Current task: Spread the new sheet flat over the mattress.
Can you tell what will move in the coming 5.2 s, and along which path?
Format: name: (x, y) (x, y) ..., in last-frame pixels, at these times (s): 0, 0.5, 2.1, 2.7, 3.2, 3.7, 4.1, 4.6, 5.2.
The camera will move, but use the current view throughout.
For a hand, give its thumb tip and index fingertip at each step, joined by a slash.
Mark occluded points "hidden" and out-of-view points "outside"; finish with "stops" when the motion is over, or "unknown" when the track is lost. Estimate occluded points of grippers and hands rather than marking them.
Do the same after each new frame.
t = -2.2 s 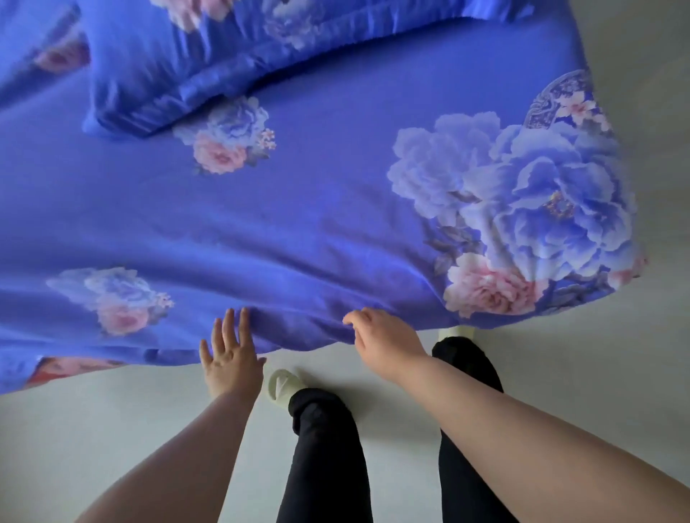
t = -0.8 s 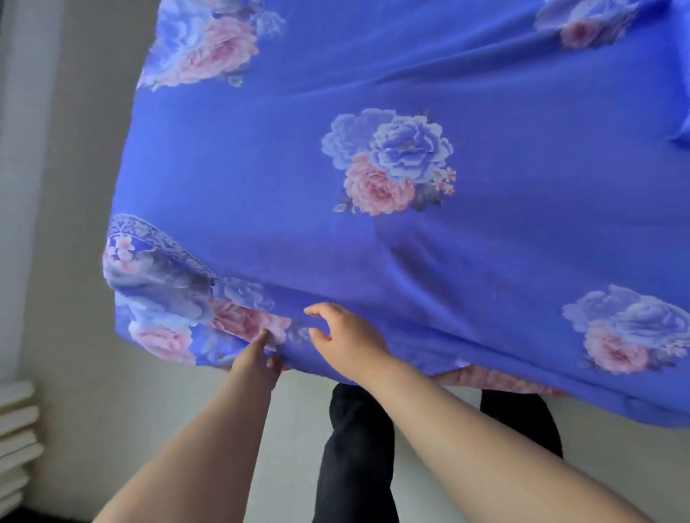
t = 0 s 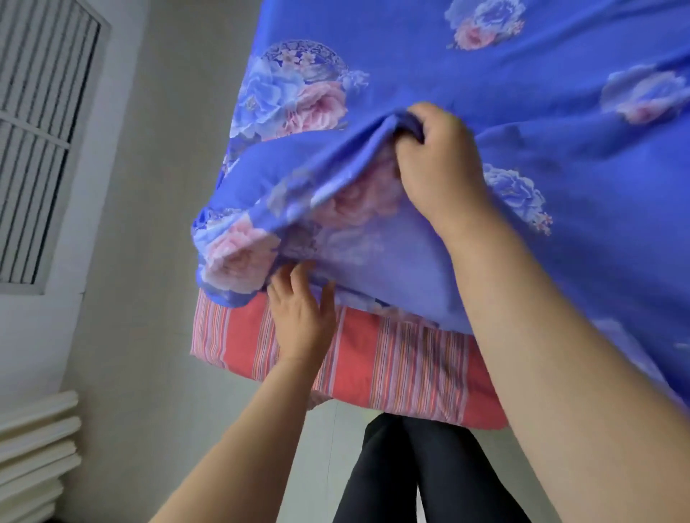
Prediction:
blue floral bed sheet: (485, 162) (448, 158) outside outside outside outside outside (492, 177) (458, 190)
blue floral pillow: hidden (362, 295) (277, 404) outside hidden outside stops
left hand: (329, 280)/(308, 265) (267, 233)/(251, 217) (351, 206)/(387, 233) (544, 136)/(541, 143) outside (556, 251)/(537, 215) (432, 295)/(446, 233) (383, 301)/(385, 274) (372, 275)/(352, 241)
right hand: (406, 130)/(398, 142) (310, 321)/(296, 294) (445, 394)/(419, 396) outside outside outside (496, 311)/(532, 272) (467, 379)/(479, 366) (489, 323)/(529, 296)

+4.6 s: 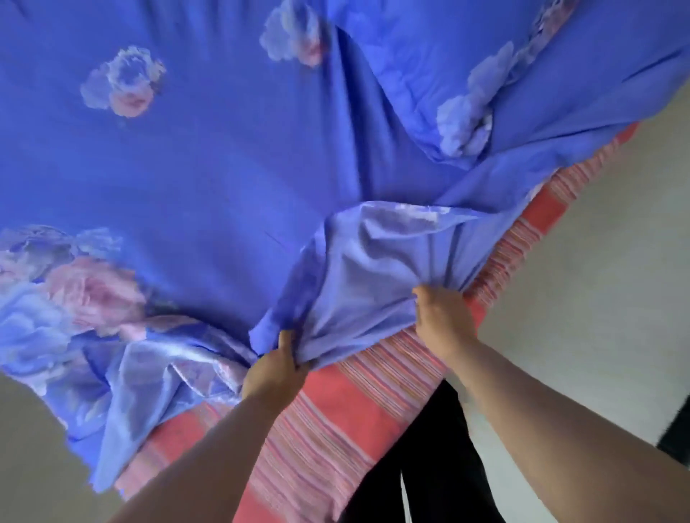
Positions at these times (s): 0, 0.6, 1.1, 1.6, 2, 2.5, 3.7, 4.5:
blue floral bed sheet: (259, 183) (263, 209) (272, 238) (248, 306) (232, 279) (197, 330) (134, 368) (119, 331)
left hand: (312, 353)/(290, 331) (283, 344)/(239, 341) (338, 485)/(333, 454) (296, 470)/(279, 418) (192, 433)/(166, 387) outside/(131, 498) outside/(126, 517) (85, 491)/(107, 482)
right hand: (430, 320)/(424, 302) (392, 267)/(388, 220) (382, 368)/(374, 362) (402, 510)/(400, 485) (248, 461)/(291, 423) outside outside outside

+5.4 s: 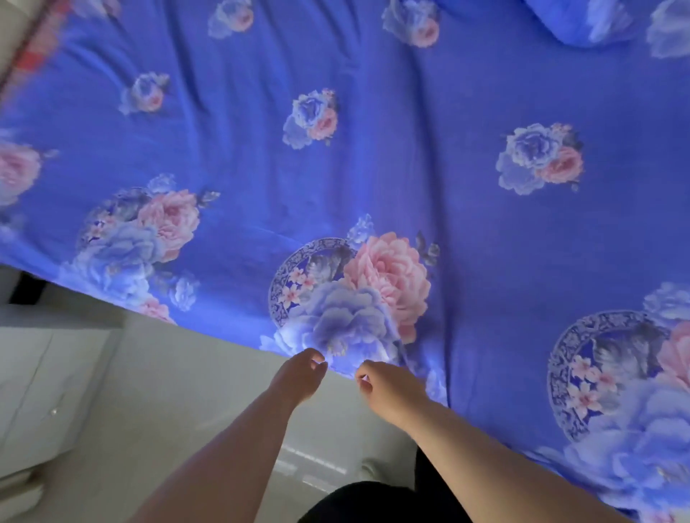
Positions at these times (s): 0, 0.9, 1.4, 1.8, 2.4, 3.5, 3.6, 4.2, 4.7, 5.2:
blue floral bed sheet: (377, 183) (377, 183) (377, 183) (5, 120) (24, 121) outside outside outside outside outside
left hand: (325, 365)/(323, 363) outside outside outside outside outside outside outside outside outside
right hand: (367, 376)/(363, 373) outside outside outside outside outside outside outside outside outside

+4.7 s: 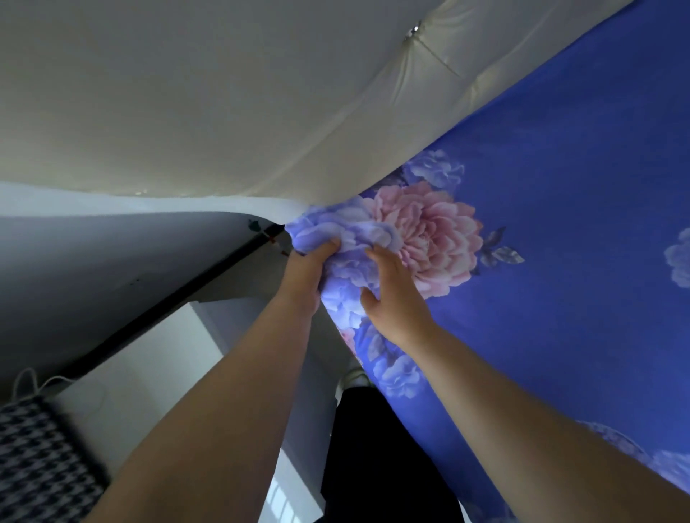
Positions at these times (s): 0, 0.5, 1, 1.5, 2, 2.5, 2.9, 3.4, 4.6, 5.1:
blue floral bed sheet: (539, 259) (572, 279) (534, 278) (555, 261) (555, 261) (555, 261) (555, 261) (555, 261) outside outside
left hand: (340, 240)/(340, 239) (417, 221)/(414, 234) (290, 243)/(306, 251) (356, 269)/(343, 225) (476, 448)/(480, 412) outside outside outside outside outside
right hand: (362, 290)/(370, 250) (421, 293)/(446, 266) (329, 304)/(332, 264) (445, 350)/(438, 322) (525, 484)/(511, 468) outside outside outside outside outside

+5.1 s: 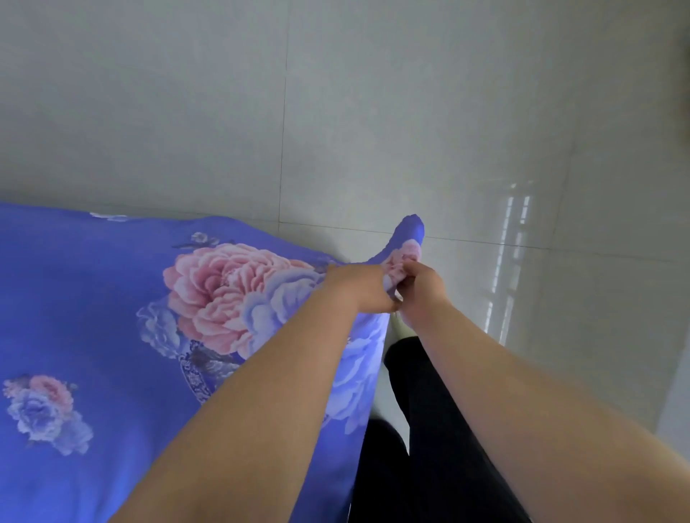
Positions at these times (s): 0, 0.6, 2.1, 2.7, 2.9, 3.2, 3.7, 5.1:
blue floral bed sheet: (151, 345) (146, 335) (56, 419) (118, 425) stops
left hand: (399, 293)/(393, 277) (340, 264)/(348, 263) (301, 318)/(284, 300) (271, 214)/(281, 216) (175, 136)/(201, 152) outside outside outside
right hand: (400, 268)/(387, 263) (346, 252)/(329, 269) (352, 321)/(366, 311) (279, 151)/(281, 160) outside outside outside outside

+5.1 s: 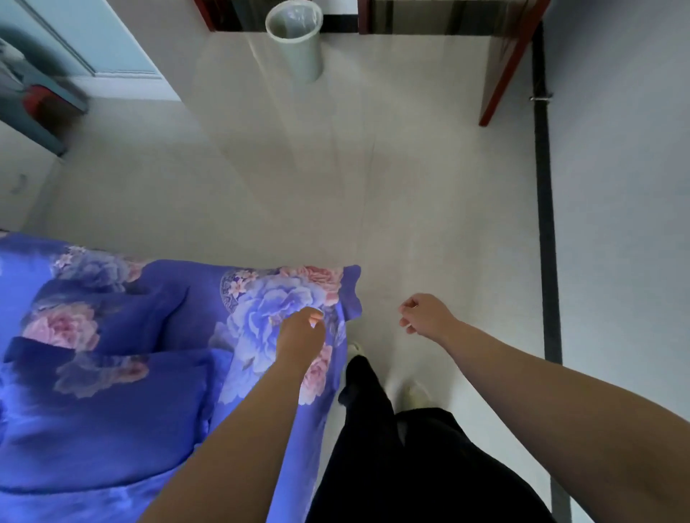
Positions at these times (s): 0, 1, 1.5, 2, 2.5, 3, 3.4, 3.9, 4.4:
blue floral bed sheet: (205, 307) (227, 293) (226, 299) (218, 305) (243, 372) (199, 326) (190, 315) stops
left hand: (317, 326)/(323, 322) (343, 262)/(325, 255) (345, 263)/(348, 266) (344, 280)/(343, 286) (325, 281)/(313, 289) (313, 265)/(306, 269) (319, 270)/(315, 282) (333, 181)/(334, 185) (217, 101)/(225, 106)
right hand: (406, 311)/(404, 316) (357, 265)/(353, 261) (365, 282)/(363, 273) (345, 272)/(326, 283) (302, 301)/(315, 287) (317, 291)/(324, 303) (339, 272)/(340, 274) (344, 164)/(341, 165) (226, 70)/(228, 74)

